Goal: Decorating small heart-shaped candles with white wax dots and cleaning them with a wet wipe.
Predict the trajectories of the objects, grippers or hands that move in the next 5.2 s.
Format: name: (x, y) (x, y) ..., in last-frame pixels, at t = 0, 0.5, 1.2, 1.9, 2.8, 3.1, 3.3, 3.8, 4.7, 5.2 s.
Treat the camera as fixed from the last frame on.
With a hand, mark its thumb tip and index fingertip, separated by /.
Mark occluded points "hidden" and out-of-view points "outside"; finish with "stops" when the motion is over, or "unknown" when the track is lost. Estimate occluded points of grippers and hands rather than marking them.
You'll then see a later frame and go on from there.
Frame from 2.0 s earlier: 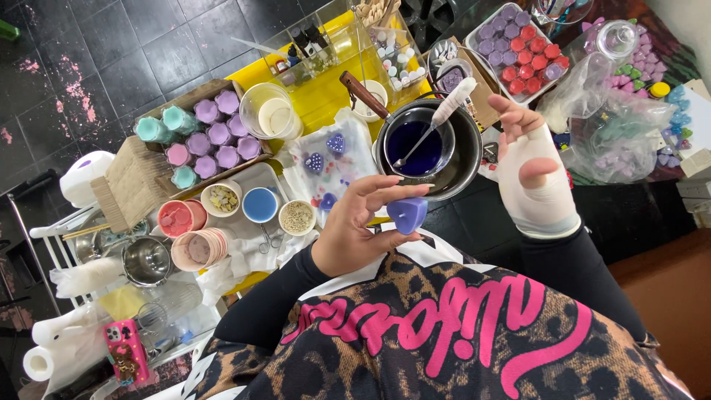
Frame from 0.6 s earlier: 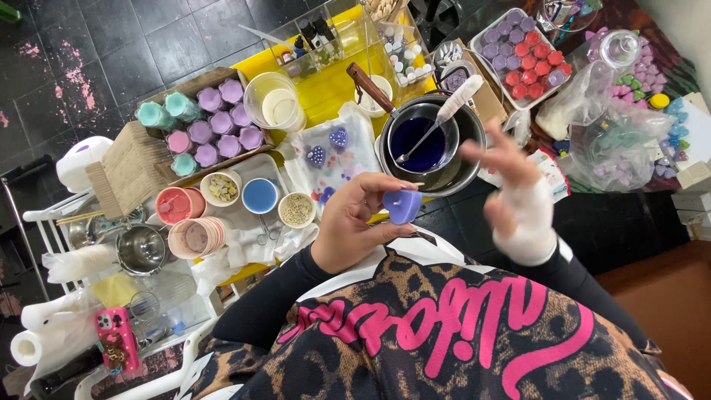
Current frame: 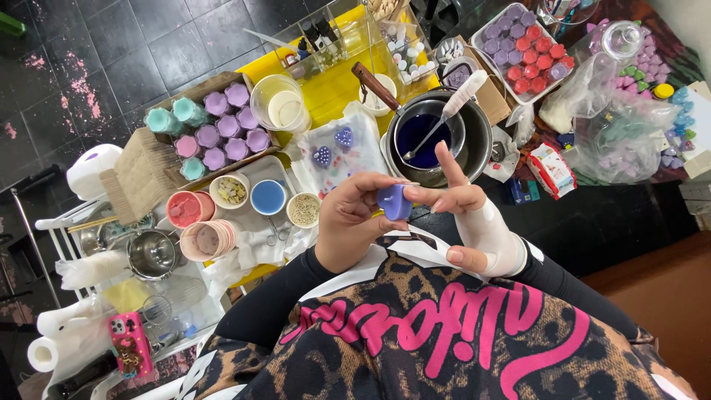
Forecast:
plain purple heart candle: (393, 202) (383, 212) (354, 200) (210, 267) (198, 311) (212, 295) (232, 279) (285, 254) (296, 244) (273, 234)
white wet wipe: (267, 251) (267, 251) (267, 251) (267, 251) (270, 261) (283, 249) (271, 244) (273, 255) (301, 252) (335, 184)
left hand: (401, 224)/(396, 182) (382, 234)/(382, 196) (339, 217)/(358, 172) (212, 292)/(191, 245) (211, 325)/(178, 301) (226, 309)/(195, 283) (246, 294)/(220, 270) (300, 270)/(276, 240) (309, 260)/(290, 227) (254, 257)/(275, 210)
right hand: (448, 252)/(440, 212) (459, 256)/(437, 220) (432, 219)/(439, 160) (370, 229)/(364, 217) (268, 262)/(267, 253) (269, 241)/(270, 238) (270, 220)/(268, 220) (288, 275)/(293, 251) (311, 260)/(312, 228) (340, 169)/(341, 149)

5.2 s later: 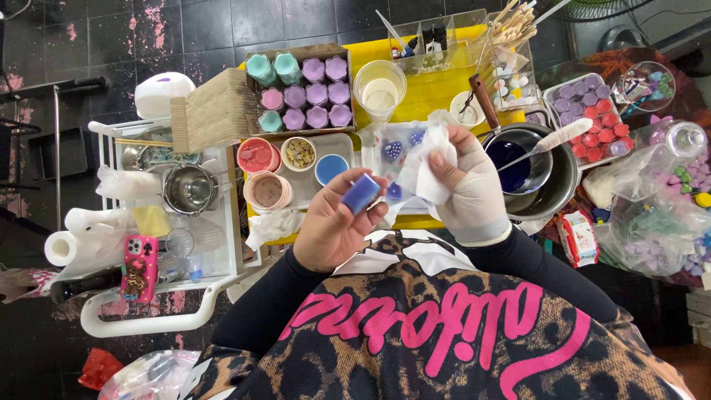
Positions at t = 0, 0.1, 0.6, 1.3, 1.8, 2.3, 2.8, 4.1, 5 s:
plain purple heart candle: (360, 193) (357, 189) (356, 186) (397, 203) (381, 207) (395, 206) (404, 194) (406, 222) (401, 223)
white wet wipe: (428, 167) (429, 175) (434, 177) (414, 214) (442, 198) (413, 220) (419, 219) (432, 230) (434, 224)
left hand: (340, 208)/(366, 173) (336, 204)/(361, 166) (340, 206)/(355, 167) (400, 213)/(396, 188) (385, 218)/(378, 193) (383, 222)/(385, 178) (403, 213)/(382, 160) (408, 247)/(385, 191) (397, 250)/(368, 182)
right hand: (438, 155)/(442, 138) (447, 160)/(445, 148) (449, 157)/(427, 156) (422, 196)/(391, 182) (459, 179)/(430, 165) (419, 205)/(392, 172) (408, 216)/(413, 179) (419, 204)/(436, 198) (424, 197)/(436, 192)

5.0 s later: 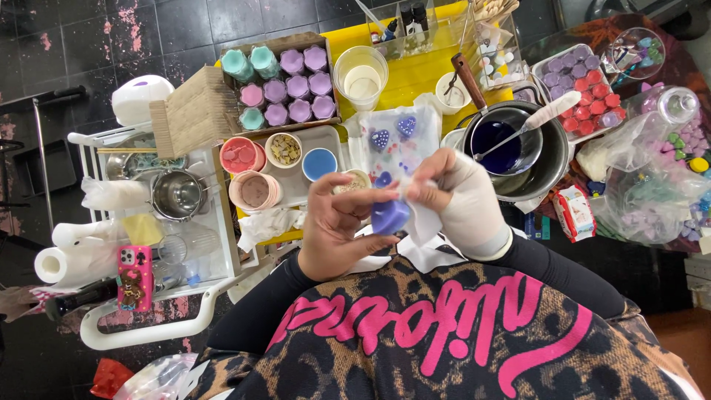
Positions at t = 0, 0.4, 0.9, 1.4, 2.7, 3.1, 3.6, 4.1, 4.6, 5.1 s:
plain purple heart candle: (389, 217) (377, 214) (378, 201) (366, 185) (382, 234) (285, 230) (290, 245) (325, 204) (391, 156) (378, 155)
white wet wipe: (422, 216) (422, 187) (408, 209) (519, 190) (388, 204) (318, 234) (265, 226) stops
white-handled metal spatula: (528, 123) (528, 123) (528, 123) (528, 123) (528, 123) (528, 123) (528, 123) (528, 123) (528, 123) (511, 122)
left hand: (388, 244)/(352, 178) (380, 236)/(338, 179) (384, 226)/(341, 159) (370, 203)/(349, 161) (381, 255)/(378, 204) (299, 241)/(271, 214) (302, 253)/(280, 232) (336, 216)/(324, 191) (389, 167)/(397, 146) (385, 166)/(382, 143)
right hand: (412, 189)/(423, 183) (442, 185)/(449, 154) (418, 229)/(407, 212) (543, 186)/(547, 183) (390, 210)/(390, 189) (323, 234)/(320, 223) (321, 229)/(309, 221) (421, 187)/(420, 184) (548, 170)/(534, 175) (539, 108)/(528, 103)

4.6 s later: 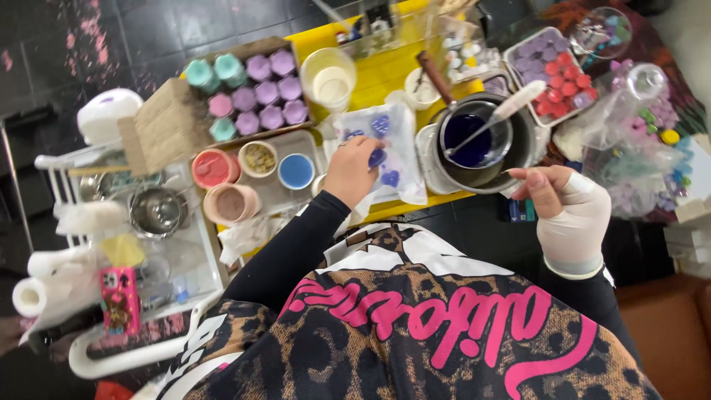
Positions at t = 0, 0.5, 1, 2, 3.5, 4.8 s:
plain purple heart candle: (377, 158) (363, 157) (351, 173) (369, 174) (341, 193) (338, 196)
white-handled metal spatula: (495, 116) (495, 122) (531, 137) (541, 155) (424, 181) (439, 199)
left hand: (375, 168)/(383, 147) (370, 169)/(367, 145) (360, 183)/(354, 159) (376, 186)/(377, 160) (348, 203)/(344, 180) (345, 207)/(342, 182)
right hand: (532, 173)/(518, 177) (523, 107)/(512, 102) (551, 126)/(540, 136) (556, 171)/(576, 175) (418, 179)/(419, 173) (426, 196)/(430, 191)

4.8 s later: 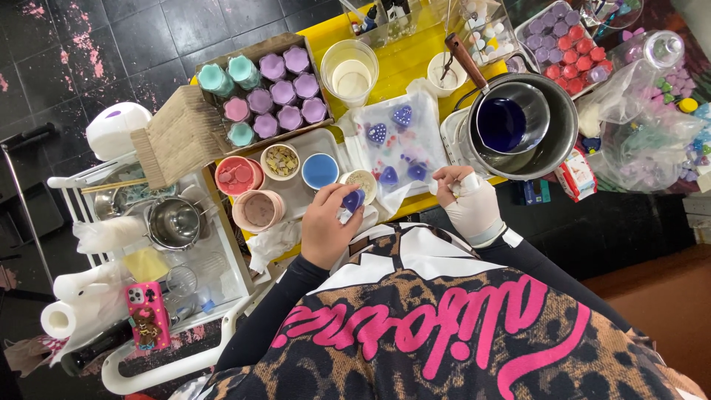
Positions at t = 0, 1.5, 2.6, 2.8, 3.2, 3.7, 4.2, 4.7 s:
plain purple heart candle: (352, 200) (378, 167) (359, 180) (360, 181) stops
left hand: (361, 210)/(355, 186) (381, 179)/(382, 145) (365, 190)/(362, 159) stops

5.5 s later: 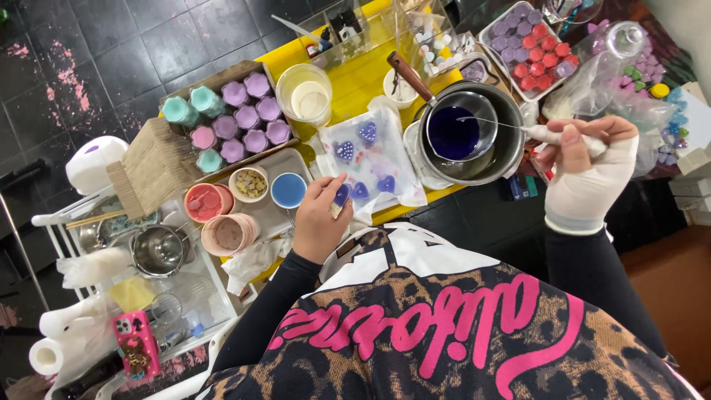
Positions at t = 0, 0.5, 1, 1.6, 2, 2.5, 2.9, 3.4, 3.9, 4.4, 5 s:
plain purple heart candle: (341, 194) (348, 191) (343, 192) (343, 191) (374, 163) (392, 143) stops
white-handled metal spatula: (531, 131) (505, 128) (501, 134) (519, 142) (523, 131) (527, 129) (524, 125) (512, 124) (510, 128) (534, 104) (551, 115)
purple heart candle with white dots: (344, 150) (344, 150) (344, 150) (344, 150) (344, 150) (348, 146) (350, 143) (354, 139) (327, 140) (336, 163) (341, 164)
left hand: (348, 201)/(344, 174) (356, 199)/(352, 170) (351, 200)/(343, 172) (350, 200)/(342, 170) (377, 175)/(374, 153) (385, 154)/(395, 135) (374, 148)/(378, 123) (357, 154)/(345, 125) (336, 152)/(318, 120) (341, 174)/(332, 147) (345, 177)/(336, 147)
right hand: (573, 129)/(593, 128) (520, 125)/(530, 115) (502, 141)/(504, 130) (520, 136)/(524, 126) (531, 129)/(538, 122) (540, 132)/(544, 122) (540, 130)/(542, 121) (516, 137)/(519, 121) (512, 143)/(515, 124) (573, 102)/(587, 86) (591, 101)/(604, 96)

